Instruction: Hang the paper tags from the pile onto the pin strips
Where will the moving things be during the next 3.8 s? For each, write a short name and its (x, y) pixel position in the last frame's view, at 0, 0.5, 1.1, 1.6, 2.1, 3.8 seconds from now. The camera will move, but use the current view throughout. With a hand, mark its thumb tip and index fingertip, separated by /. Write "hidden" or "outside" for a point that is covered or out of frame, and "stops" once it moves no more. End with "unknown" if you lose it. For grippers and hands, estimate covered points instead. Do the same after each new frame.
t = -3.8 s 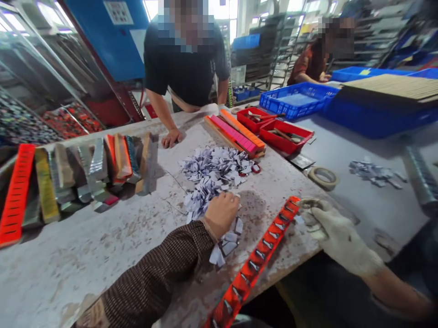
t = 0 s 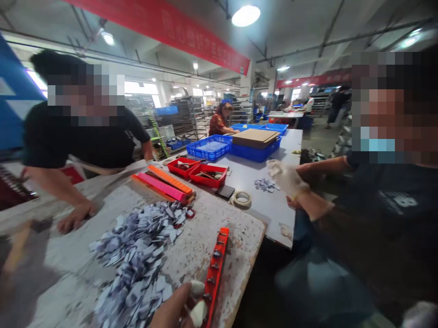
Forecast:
orange pin strip: hidden outside outside (210, 316) (208, 311) outside
white paper tag: hidden (204, 316) outside (227, 245) hidden hidden

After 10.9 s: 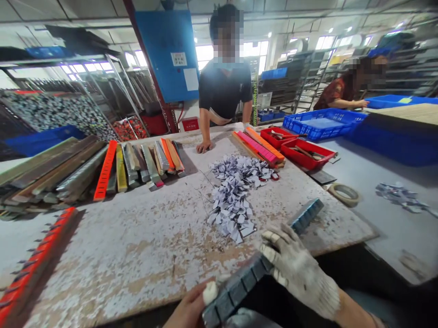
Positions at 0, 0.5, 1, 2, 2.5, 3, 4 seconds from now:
grey-blue pin strip: (267, 260) (275, 220) (282, 211) (282, 211) (282, 211) (282, 211) (274, 228)
left hand: (225, 291)/(229, 298) (236, 201)/(228, 185) (246, 193)/(252, 185) (250, 216)/(242, 211) (278, 251)/(258, 261) (274, 275)/(249, 275) (249, 287)/(246, 271)
right hand: (276, 258)/(258, 249) (283, 241)/(266, 233) (275, 203)/(263, 194) (256, 205)/(251, 204) (280, 240)/(276, 232) unknown

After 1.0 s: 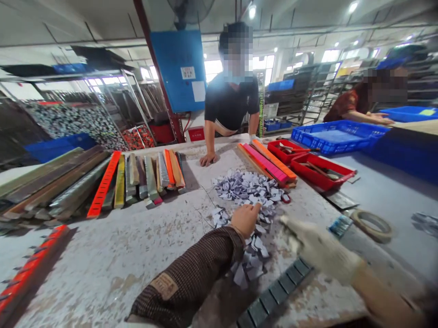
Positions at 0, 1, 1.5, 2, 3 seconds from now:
grey-blue pin strip: (298, 272) (298, 272) (298, 272) (298, 272) (292, 283)
left hand: (253, 218)/(260, 208) (260, 264)/(250, 250) outside outside outside
right hand: (290, 237)/(274, 223) (267, 245)/(260, 240) (302, 303)/(294, 285) unknown

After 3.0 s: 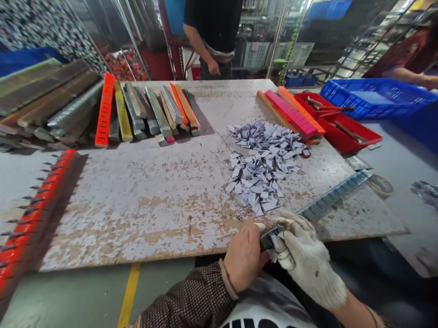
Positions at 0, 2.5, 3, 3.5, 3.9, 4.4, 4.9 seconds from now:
white paper tag: hidden hidden hidden (335, 293) (316, 301) (284, 230) (275, 231)
left hand: (262, 252)/(262, 238) (275, 241)/(287, 235) (335, 286)/(287, 275) (337, 309)/(292, 302) (324, 315)/(282, 311) (257, 250)/(258, 244) (260, 253)/(261, 243)
right hand: (279, 235)/(276, 234) (297, 217)/(287, 217) (324, 247)/(299, 229) (321, 263)/(302, 246) (300, 266)/(282, 244) (289, 228)/(286, 230) (281, 225)/(275, 227)

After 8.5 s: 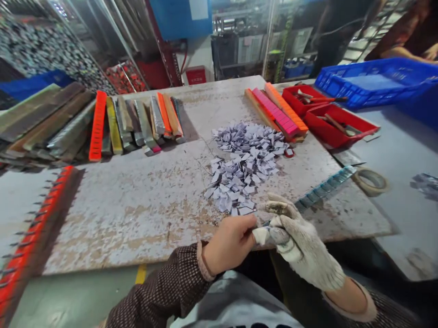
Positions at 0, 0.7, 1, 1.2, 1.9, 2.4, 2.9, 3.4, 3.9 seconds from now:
grey-blue pin strip: (305, 203) (288, 210) (281, 211) (278, 213) (282, 215) (282, 215) (282, 215) (276, 217) (277, 213)
white paper tag: (276, 235) (265, 231) (260, 233) (261, 234) hidden hidden hidden hidden hidden
left hand: (258, 233)/(250, 243) (241, 261)/(238, 245) (240, 259)/(237, 247) (239, 262)/(236, 251) (243, 213)/(247, 212) (254, 231)/(258, 230) (249, 242)/(248, 229) (238, 267)/(240, 251) (241, 265)/(238, 251)

